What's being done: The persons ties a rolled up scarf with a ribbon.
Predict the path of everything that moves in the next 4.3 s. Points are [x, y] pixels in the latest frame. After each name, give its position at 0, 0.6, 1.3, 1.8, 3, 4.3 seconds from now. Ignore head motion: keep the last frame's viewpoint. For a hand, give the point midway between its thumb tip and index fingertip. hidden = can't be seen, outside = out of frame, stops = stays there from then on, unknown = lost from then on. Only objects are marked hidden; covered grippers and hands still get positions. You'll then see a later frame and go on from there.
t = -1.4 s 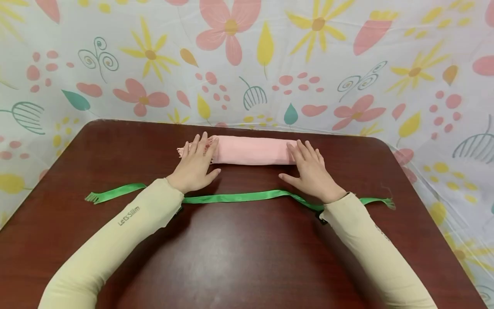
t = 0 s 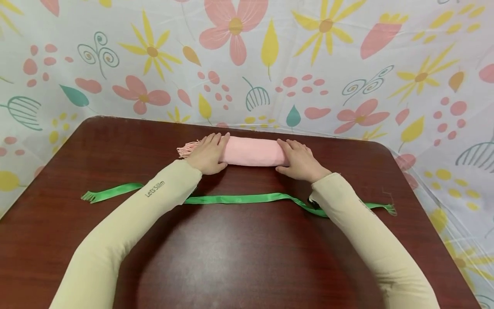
right hand: [287, 153] [285, 153] [285, 153] [287, 155] [294, 160] [298, 165]

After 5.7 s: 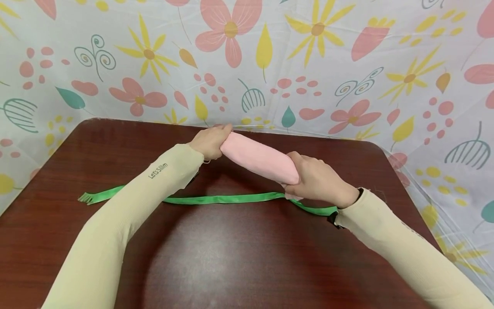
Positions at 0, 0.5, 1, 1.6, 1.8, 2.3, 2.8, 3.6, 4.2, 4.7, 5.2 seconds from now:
rolled pink scarf: [259, 159] [258, 162] [257, 166] [255, 171] [255, 174] [251, 182] [247, 189] [246, 196] stops
left hand: [233, 142] [235, 140] [237, 140] [240, 140] [241, 140] [243, 142] [242, 148] [245, 153] [248, 152] [247, 150] [237, 152]
right hand: [293, 175] [290, 181] [284, 183] [278, 189] [275, 192] [267, 202] [260, 209] [256, 216] [250, 218] [248, 220] [250, 223]

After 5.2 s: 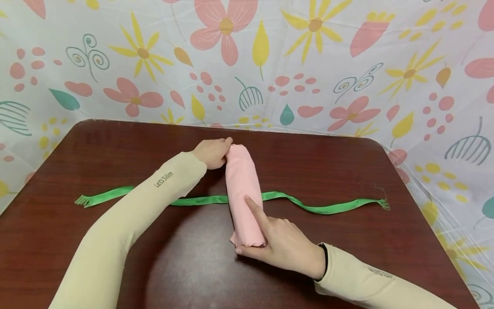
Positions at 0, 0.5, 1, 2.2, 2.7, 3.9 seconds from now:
left hand: [235, 151] [214, 156] [205, 167] [186, 205] [177, 199] [197, 175]
right hand: [249, 224] [264, 210] [285, 198] [320, 205] [327, 199] [319, 185]

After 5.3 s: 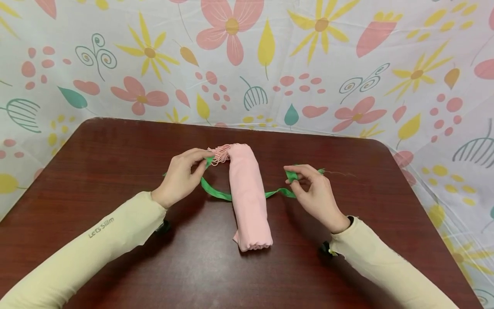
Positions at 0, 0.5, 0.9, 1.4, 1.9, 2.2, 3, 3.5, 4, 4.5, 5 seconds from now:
green satin ribbon: [228, 197] [228, 197] [228, 197] [237, 186] [242, 187] [245, 183] [242, 185] stops
left hand: [219, 158] [235, 159] [241, 162] [256, 167] [258, 164] [256, 160] [245, 169] [238, 162] [232, 165] [218, 173] [205, 172]
right hand: [297, 175] [280, 174] [267, 174] [256, 173] [256, 174] [258, 172] [267, 167] [273, 157] [288, 150] [309, 151] [323, 158]

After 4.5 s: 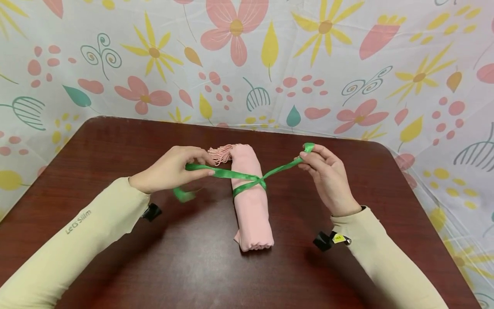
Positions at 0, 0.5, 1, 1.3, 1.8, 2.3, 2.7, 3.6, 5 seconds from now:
left hand: [220, 173] [208, 171] [201, 174] [197, 174] [193, 178] [190, 183] [188, 183] [192, 184] [201, 191]
right hand: [311, 152] [325, 160] [336, 162] [339, 166] [339, 169] [339, 176] [340, 182] [338, 182] [332, 191]

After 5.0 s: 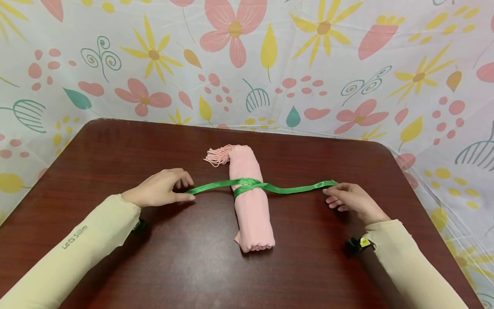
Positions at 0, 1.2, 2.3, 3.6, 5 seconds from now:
left hand: [200, 193] [213, 192] [213, 198] [221, 163] [241, 156]
right hand: [333, 192] [303, 192] [298, 192] [297, 163] [275, 158]

